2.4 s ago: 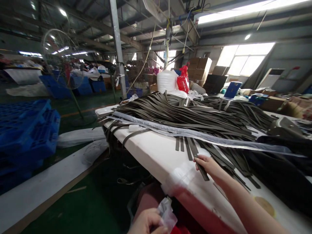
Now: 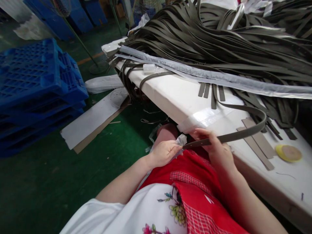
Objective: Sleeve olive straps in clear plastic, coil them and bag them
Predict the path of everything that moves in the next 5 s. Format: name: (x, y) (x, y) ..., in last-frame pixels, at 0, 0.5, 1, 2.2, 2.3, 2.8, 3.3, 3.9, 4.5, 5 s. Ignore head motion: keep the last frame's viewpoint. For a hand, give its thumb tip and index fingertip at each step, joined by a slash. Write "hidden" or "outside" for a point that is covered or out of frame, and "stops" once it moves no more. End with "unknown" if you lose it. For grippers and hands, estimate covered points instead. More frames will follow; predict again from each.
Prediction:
olive strap: (253, 129) (243, 126) (240, 122) (223, 130) (222, 128) (185, 124) (194, 123) (199, 120) (201, 123) (204, 122)
long clear plastic sleeve: (144, 179) (144, 177) (143, 176) (141, 178) (141, 178) (141, 177) (143, 177) (144, 181) (145, 180) (178, 147)
left hand: (182, 146)/(182, 156) (181, 150)/(178, 159) (183, 148)/(180, 157) (181, 144)/(178, 155) (183, 144)/(178, 156) (166, 134)/(172, 145) (173, 146)/(175, 154) (180, 146)/(172, 155) (183, 143)/(181, 144) (180, 141)/(177, 140)
right hand: (207, 134)/(195, 133) (216, 128)/(193, 131) (217, 124)/(191, 130) (202, 129)/(187, 126) (202, 128)/(185, 127) (179, 144)/(170, 152) (183, 134)/(181, 139) (195, 124)/(193, 125) (201, 121)/(199, 135) (198, 117)/(194, 124)

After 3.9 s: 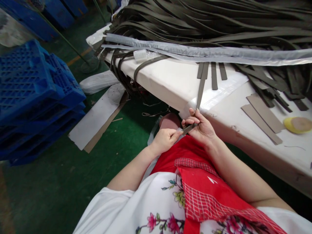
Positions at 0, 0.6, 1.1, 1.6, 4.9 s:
olive strap: (199, 103) (202, 106) (205, 104) (203, 105) (201, 131)
long clear plastic sleeve: (150, 169) (151, 167) (180, 134) (176, 134) hidden
left hand: (182, 132)/(175, 142) (185, 128)/(183, 130) (181, 127)/(178, 126) (180, 126)/(181, 135) unknown
right hand: (196, 108)/(193, 109) (201, 104)/(201, 118) (198, 100)/(194, 107) (196, 102)/(194, 108) (228, 89)/(212, 108)

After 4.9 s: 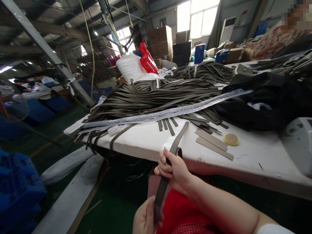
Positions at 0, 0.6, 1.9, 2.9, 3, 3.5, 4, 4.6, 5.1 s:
olive strap: (163, 185) (169, 184) (171, 176) (169, 167) (171, 165) (187, 163) (179, 156) (161, 161) (159, 155)
long clear plastic sleeve: hidden (165, 202) (167, 191) (150, 215) (155, 203) (170, 192) (165, 183) (153, 199) (150, 196)
right hand: (165, 147)/(164, 161) (172, 146)/(170, 160) (173, 136)/(172, 153) (176, 97)/(164, 124) (180, 102)/(165, 128) (214, 71)/(191, 101) (234, 24)/(198, 76) unknown

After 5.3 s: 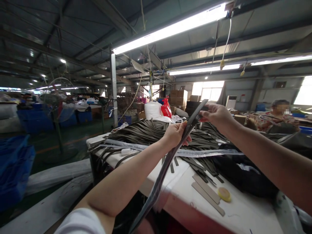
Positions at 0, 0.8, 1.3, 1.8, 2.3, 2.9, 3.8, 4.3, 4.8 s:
olive strap: (166, 166) (162, 160) (158, 160) (158, 161) (159, 157) (157, 159) (165, 174) (174, 147) (167, 139)
long clear plastic sleeve: (159, 182) (159, 173) (155, 170) (156, 169) (157, 165) (156, 163) (164, 178) (174, 147) (167, 139)
olive strap in clear sleeve: hidden hidden hidden hidden hidden hidden (147, 181) (126, 172) (122, 162)
left hand: (188, 119)/(189, 133) (181, 110)/(185, 120) (174, 113)/(175, 125) (177, 114)/(179, 127) (179, 101)/(181, 114) (168, 102)/(171, 114) (166, 133)/(165, 139) (122, 122)/(121, 124) (127, 129)/(129, 131)
right hand: (197, 113)/(197, 109) (184, 107)/(181, 111) (177, 115)/(174, 117) (176, 112)/(178, 119) (177, 99)/(179, 106) (169, 112)/(168, 119) (162, 143)/(161, 147) unknown

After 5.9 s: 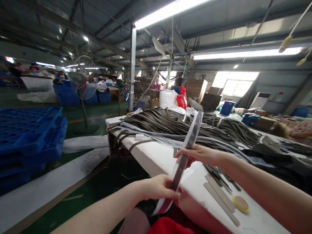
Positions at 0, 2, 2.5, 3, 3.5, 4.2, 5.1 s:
olive strap in clear sleeve: (179, 168) (178, 129) (184, 130) stops
clear plastic bag: (182, 174) (182, 174) (182, 174) (182, 174) (182, 174) (179, 179) (190, 175)
left hand: (181, 197)/(181, 195) (159, 130)/(157, 131) (163, 164)/(164, 165) (166, 172)/(168, 175) (163, 175)/(164, 178) (163, 178)/(164, 181) (189, 160)/(190, 168)
right hand: (182, 149)/(176, 158) (242, 140)/(249, 143) (222, 179)/(221, 178) (235, 202)/(240, 199) (194, 175)/(193, 172) (190, 168)/(189, 173) (202, 167)/(199, 170)

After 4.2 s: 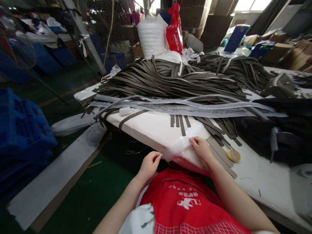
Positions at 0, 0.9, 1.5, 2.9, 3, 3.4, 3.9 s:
clear plastic bag: (178, 148) (189, 144) (184, 153) (161, 149) (171, 142) (176, 154) (174, 153)
left hand: (160, 156)/(163, 158) (189, 133)/(191, 140) (190, 159)/(182, 166) (167, 152)/(172, 157) (172, 161)/(176, 167) (180, 163)/(181, 160) (180, 162)/(173, 166)
right hand: (190, 138)/(189, 142) (205, 141)/(202, 144) (202, 138)/(196, 139) (174, 159)/(166, 154) (176, 153)/(168, 152) (170, 169)/(169, 172) (181, 155)/(179, 156)

